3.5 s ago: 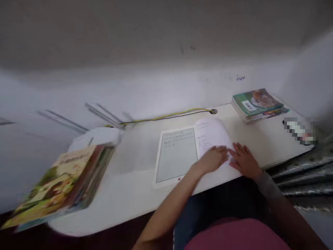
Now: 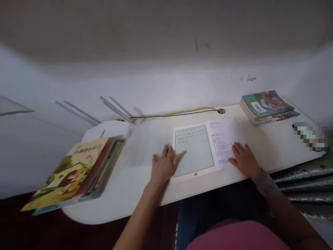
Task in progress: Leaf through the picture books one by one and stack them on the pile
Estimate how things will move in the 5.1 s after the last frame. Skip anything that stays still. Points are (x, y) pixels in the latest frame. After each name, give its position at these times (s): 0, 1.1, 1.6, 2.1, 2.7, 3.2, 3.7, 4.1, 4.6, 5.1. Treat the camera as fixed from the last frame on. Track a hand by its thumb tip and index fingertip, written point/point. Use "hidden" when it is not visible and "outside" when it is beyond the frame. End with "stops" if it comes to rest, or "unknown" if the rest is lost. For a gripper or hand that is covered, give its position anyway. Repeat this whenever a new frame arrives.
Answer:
orange Chinese workbook: (207, 147) (209, 148) (211, 147) (215, 146) (216, 146) (211, 143) (230, 144) (240, 144) (240, 142) (240, 140)
clear plastic book cover: hidden hidden hidden hidden (176, 146) (184, 147) (186, 151) (194, 153) stops
left hand: (178, 155)/(173, 148) (184, 156)/(175, 143) (184, 157)/(176, 145) (184, 156)/(177, 146) (175, 155)/(170, 153) (185, 136)/(183, 141) (179, 145)/(176, 149) (180, 157)/(173, 144) (235, 164)/(225, 149) (234, 165)/(225, 149)
right hand: (229, 158)/(231, 147) (221, 164)/(224, 147) (222, 163)/(225, 147) (226, 161)/(228, 146) (222, 162)/(220, 152) (211, 155)/(209, 137) unknown

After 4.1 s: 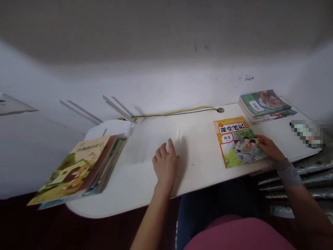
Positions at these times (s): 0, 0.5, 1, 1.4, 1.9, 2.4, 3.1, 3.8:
orange Chinese workbook: (238, 142) (238, 139) (238, 137) (233, 140) (229, 141) (229, 141) (228, 144) (224, 145)
clear plastic book cover: (188, 150) (188, 150) (188, 150) (188, 149) (186, 148) (184, 149) (183, 150) (181, 150)
left hand: (179, 154)/(173, 142) (233, 161)/(223, 147) (232, 162)/(223, 146) (202, 157)/(197, 146) (202, 158)/(194, 146) (204, 160)/(196, 148) (205, 160)/(196, 147) (202, 160)/(194, 147)
right hand: (256, 144)/(252, 137) (257, 140)/(254, 137) (255, 141)/(247, 135) (212, 155)/(209, 146) (203, 157)/(200, 150) (208, 130)/(208, 115) (206, 133)/(206, 123) (212, 142)/(212, 127)

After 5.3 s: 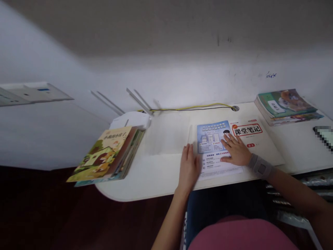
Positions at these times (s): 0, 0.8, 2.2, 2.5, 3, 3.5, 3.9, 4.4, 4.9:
orange Chinese workbook: (236, 147) (244, 148) (230, 143) (231, 143) (230, 144) (228, 145) (229, 145) (227, 143) (229, 142)
clear plastic book cover: (195, 146) (241, 155) (230, 142) (231, 142) (230, 144) (228, 145) (229, 145) (227, 143) (229, 142)
left hand: (197, 157)/(191, 145) (248, 143)/(239, 127) (206, 124)/(205, 123) (211, 124)/(209, 119) (223, 137)/(217, 126) (215, 133)/(208, 127) (208, 133)/(204, 126) (209, 129)/(206, 125) (207, 123)/(205, 129)
right hand: (221, 160)/(221, 141) (254, 166)/(242, 152) (247, 123)/(243, 117) (246, 122)/(242, 116) (218, 133)/(217, 125) (231, 134)/(233, 125) (237, 132)/(236, 125) (237, 129)/(237, 124) (245, 119)/(247, 123)

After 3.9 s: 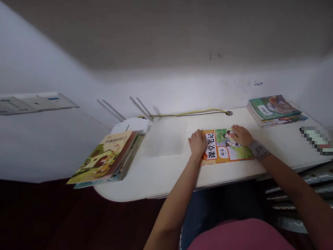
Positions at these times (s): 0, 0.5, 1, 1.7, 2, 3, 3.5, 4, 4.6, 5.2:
orange Chinese workbook: (224, 147) (222, 144) (223, 143) (222, 147) (224, 146) (223, 145) (242, 120) (272, 103) (272, 104) (271, 106)
clear plastic book cover: (224, 147) (222, 144) (223, 143) (222, 147) (224, 146) (223, 146) (240, 121) (271, 103) (271, 104) hidden
left hand: (203, 136)/(200, 130) (204, 131)/(202, 128) (202, 126)/(201, 132) (220, 134)/(219, 129) (207, 134)/(205, 131) (201, 149)/(199, 148) (215, 129)/(213, 126) (259, 104)/(258, 105) (258, 105)/(255, 106) (230, 122)/(230, 117)
right hand: (231, 135)/(231, 128) (231, 131)/(230, 127) (237, 121)/(240, 126) unknown

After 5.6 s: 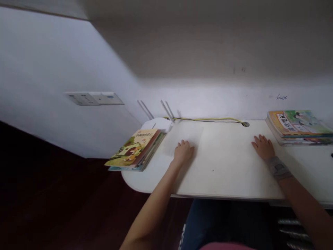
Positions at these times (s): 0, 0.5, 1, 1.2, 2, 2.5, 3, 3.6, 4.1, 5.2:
yellow picture book with a house on the cover: (133, 147) (133, 147) (133, 147) (133, 147) (133, 147) (133, 148) (134, 151) (218, 149) (236, 146) (235, 151)
clear plastic book cover: (186, 139) (186, 141) (191, 137) (227, 138) (216, 156) (216, 156) (216, 156) (216, 156) (216, 156) (213, 155)
left hand: (193, 147)/(188, 143) (197, 151)/(191, 145) (196, 140)/(195, 137) (225, 136)/(226, 125) (202, 166)/(206, 161) (150, 144)/(142, 139) (146, 155)/(142, 153) (208, 149)/(207, 144) (237, 161)/(236, 147) (196, 166)/(203, 157)
right hand: (253, 143)/(255, 137) (254, 142)/(255, 137) (235, 150)/(238, 138) (219, 156)/(234, 139) (249, 177)/(247, 163) (260, 168)/(262, 156) (258, 171)/(259, 157) (247, 170)/(245, 158) (245, 168)/(244, 148) (242, 152)/(237, 144)

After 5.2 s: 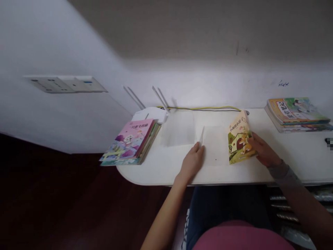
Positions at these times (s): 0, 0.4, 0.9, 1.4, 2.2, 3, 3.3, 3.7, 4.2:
yellow picture book with a house on the cover: (240, 139) (211, 146) (210, 147) (209, 145) (223, 143) (230, 139) (226, 141) (222, 145) (224, 144)
left hand: (198, 156)/(203, 147) (196, 159)/(200, 145) (194, 155)/(199, 149) (197, 159)/(196, 153) (253, 162)/(248, 144) (246, 154)/(242, 140) (242, 156)/(247, 142) (247, 158)/(251, 150) (251, 158)/(249, 148)
right hand: (246, 140)/(240, 132) (218, 164)/(215, 152) (218, 164)/(213, 153) (215, 164)/(211, 152) (253, 157)/(250, 148) (253, 158)/(248, 150) (253, 158)/(249, 149) (254, 157)/(250, 148) (252, 158)/(251, 146)

